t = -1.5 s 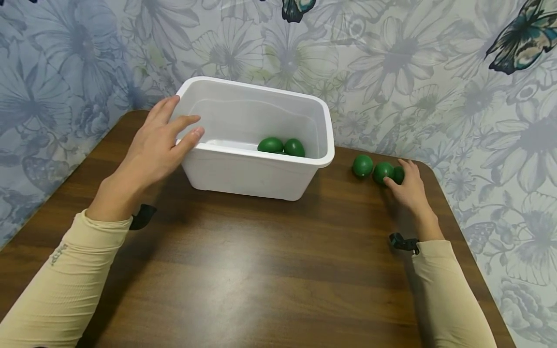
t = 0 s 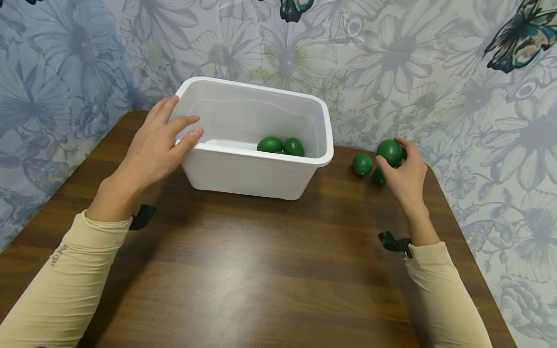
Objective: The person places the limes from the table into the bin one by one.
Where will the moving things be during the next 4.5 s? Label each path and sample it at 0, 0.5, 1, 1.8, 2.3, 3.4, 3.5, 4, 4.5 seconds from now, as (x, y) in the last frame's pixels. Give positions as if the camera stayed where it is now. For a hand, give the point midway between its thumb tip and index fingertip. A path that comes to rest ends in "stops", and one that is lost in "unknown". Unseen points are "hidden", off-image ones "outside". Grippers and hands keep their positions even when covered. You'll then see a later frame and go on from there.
green lime: (389, 153) (369, 136) (337, 123) (305, 146) hidden hidden hidden hidden hidden
right hand: (381, 146) (359, 131) (325, 119) (289, 139) (297, 151) (338, 131) (343, 130) (362, 151) (370, 166)

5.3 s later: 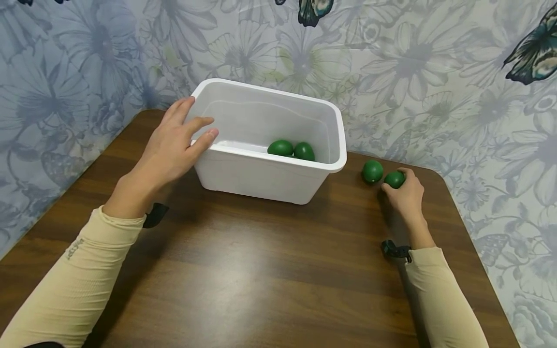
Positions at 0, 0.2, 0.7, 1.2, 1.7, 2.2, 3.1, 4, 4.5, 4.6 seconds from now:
green lime: (394, 180) (397, 176) (389, 163) (375, 149) (363, 139) (342, 142) hidden hidden hidden hidden
right hand: (385, 175) (388, 171) (378, 155) (364, 142) (351, 133) (326, 132) (310, 155) (354, 140) (367, 154) (368, 159)

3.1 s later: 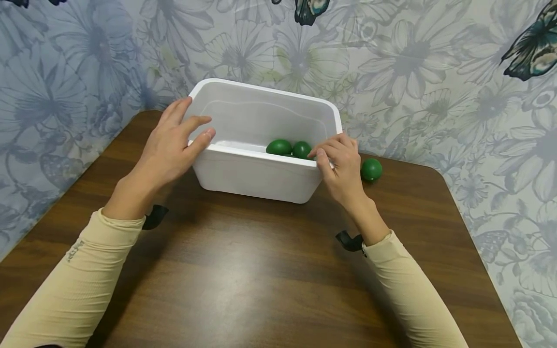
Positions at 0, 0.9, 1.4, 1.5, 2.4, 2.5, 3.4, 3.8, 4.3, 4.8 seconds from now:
green lime: (371, 170) (371, 170) (371, 170) (371, 170) (361, 173) (360, 173) (363, 150) (359, 139) (352, 136) (334, 137)
right hand: (308, 153) (352, 139) (365, 152) (366, 157) (352, 167) (351, 167) (354, 144) (351, 134) (337, 128) (320, 131)

